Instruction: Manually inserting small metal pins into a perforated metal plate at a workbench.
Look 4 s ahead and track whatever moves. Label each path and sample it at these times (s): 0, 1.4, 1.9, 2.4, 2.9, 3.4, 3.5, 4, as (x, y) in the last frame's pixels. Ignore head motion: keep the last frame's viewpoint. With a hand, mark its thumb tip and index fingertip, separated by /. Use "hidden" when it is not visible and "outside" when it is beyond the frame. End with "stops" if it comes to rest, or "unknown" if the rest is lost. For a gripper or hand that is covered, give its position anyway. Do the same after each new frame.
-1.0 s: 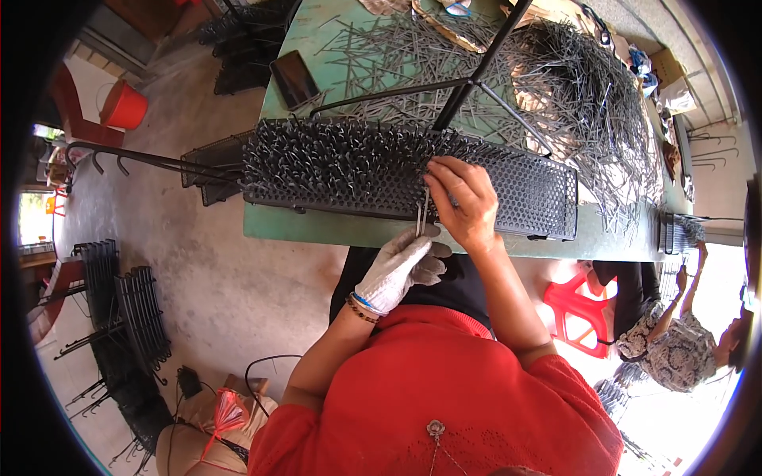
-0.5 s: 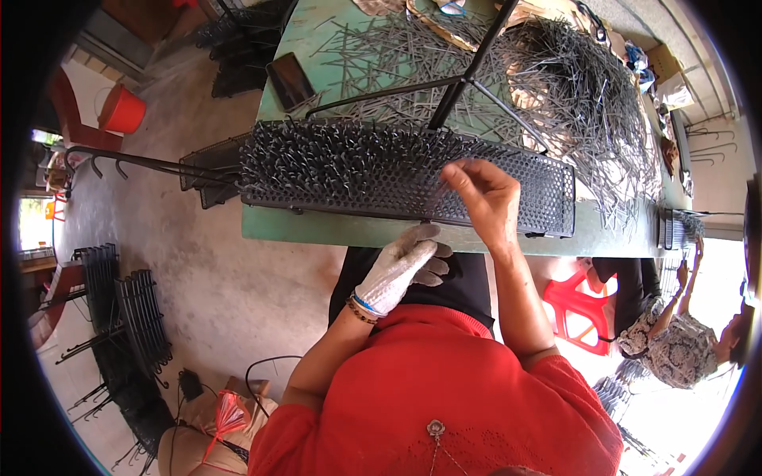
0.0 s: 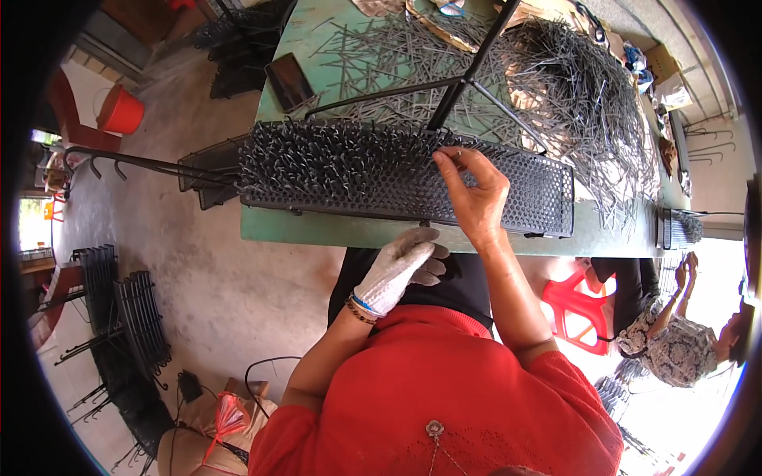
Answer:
black perforated metal plate rack: (407, 174) (407, 174) (425, 175) (440, 178) (444, 180) (442, 175) (439, 176) (445, 164)
left hand: (429, 245)/(436, 236) (402, 236)/(403, 225) (423, 204)/(432, 177) (422, 185)/(429, 164) (424, 172)/(424, 162) (410, 216)/(396, 186) (408, 212)/(393, 180) (409, 189)/(396, 158)
right hand: (439, 159)/(444, 150) (521, 178)/(524, 164) (551, 197)/(554, 188) (558, 197)/(568, 189) (551, 198)/(558, 191) (549, 194)/(569, 185) (549, 196)/(570, 188) (547, 189)/(568, 186)

